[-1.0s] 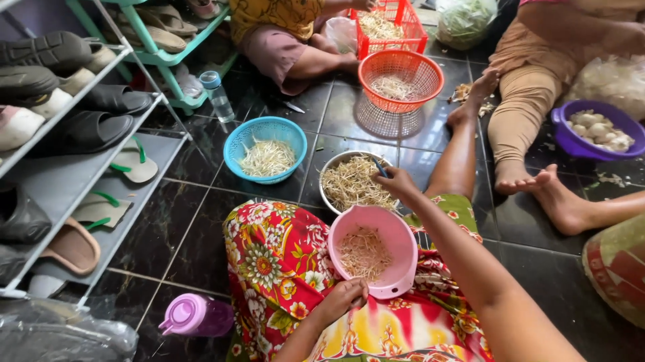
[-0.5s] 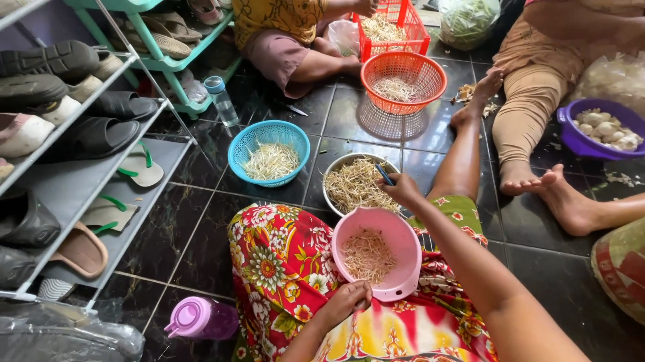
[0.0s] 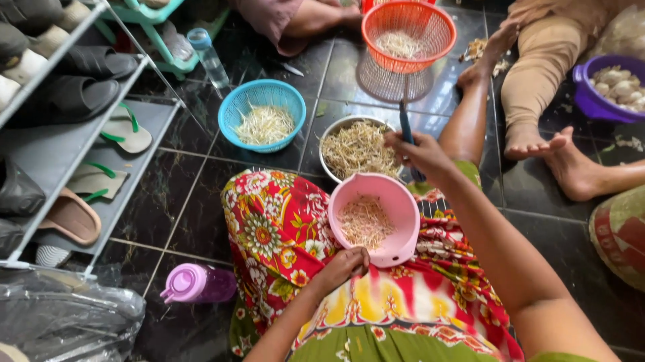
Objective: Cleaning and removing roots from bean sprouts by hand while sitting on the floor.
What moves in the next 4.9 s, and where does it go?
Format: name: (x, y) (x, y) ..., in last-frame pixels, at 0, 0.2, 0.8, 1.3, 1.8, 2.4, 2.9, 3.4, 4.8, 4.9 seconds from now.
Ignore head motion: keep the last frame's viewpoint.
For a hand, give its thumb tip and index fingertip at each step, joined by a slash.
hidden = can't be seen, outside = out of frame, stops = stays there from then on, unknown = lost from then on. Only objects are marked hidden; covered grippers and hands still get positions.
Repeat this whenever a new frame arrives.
blue utility knife: (406, 126) (389, 145) (402, 155) (400, 190) (404, 197) (395, 221) (382, 238) (375, 249) (414, 239) (414, 223)
small bunch of bean sprouts: hidden hidden hidden hidden hidden hidden (363, 250) (372, 234) (367, 241) (365, 241)
left hand: (366, 258)/(370, 267) (367, 264)/(372, 271) (367, 260)/(371, 267) (368, 257)/(371, 265) (368, 256)/(372, 264) (368, 256)/(371, 263) (367, 256)/(372, 261) (369, 238)/(373, 245) (364, 246)/(364, 250) (363, 245)/(364, 248)
right hand: (390, 141)/(389, 141) (379, 153)/(384, 152) (387, 174)/(387, 171) (388, 206)/(386, 199) (389, 213)/(389, 204) (389, 231)/(389, 227) (390, 244)/(386, 237) (389, 254)/(384, 245) (401, 244)/(392, 221) (414, 231)/(391, 224)

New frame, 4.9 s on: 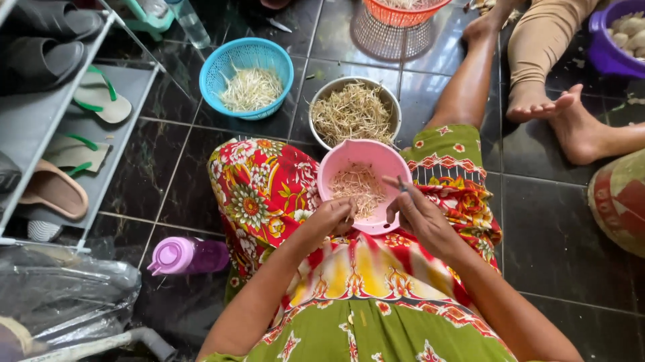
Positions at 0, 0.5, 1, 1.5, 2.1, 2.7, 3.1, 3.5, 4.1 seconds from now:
blue utility knife: (403, 189) (383, 207) (370, 201) (368, 203) (423, 177) (378, 194) (371, 212) (364, 216) (390, 183)
small bunch of bean sprouts: (354, 208) (353, 206) (356, 201) (355, 206) (344, 210) (347, 216) (350, 219) (347, 225) (342, 229)
left hand: (351, 213)/(353, 216) (349, 210)/(352, 213) (349, 209)/(352, 215) (347, 212)/(349, 217) (345, 207)/(346, 216) (348, 216)/(346, 225) (350, 222)/(348, 229) (348, 226)/(348, 233) (344, 229)/(341, 234)
right hand: (403, 197)/(379, 191) (381, 215)/(372, 200) (370, 210)/(360, 191) (373, 210)/(361, 194) (405, 179)/(397, 154) (373, 199)/(361, 182) (375, 224)/(358, 203) (365, 228)/(353, 211) (389, 187)/(380, 179)

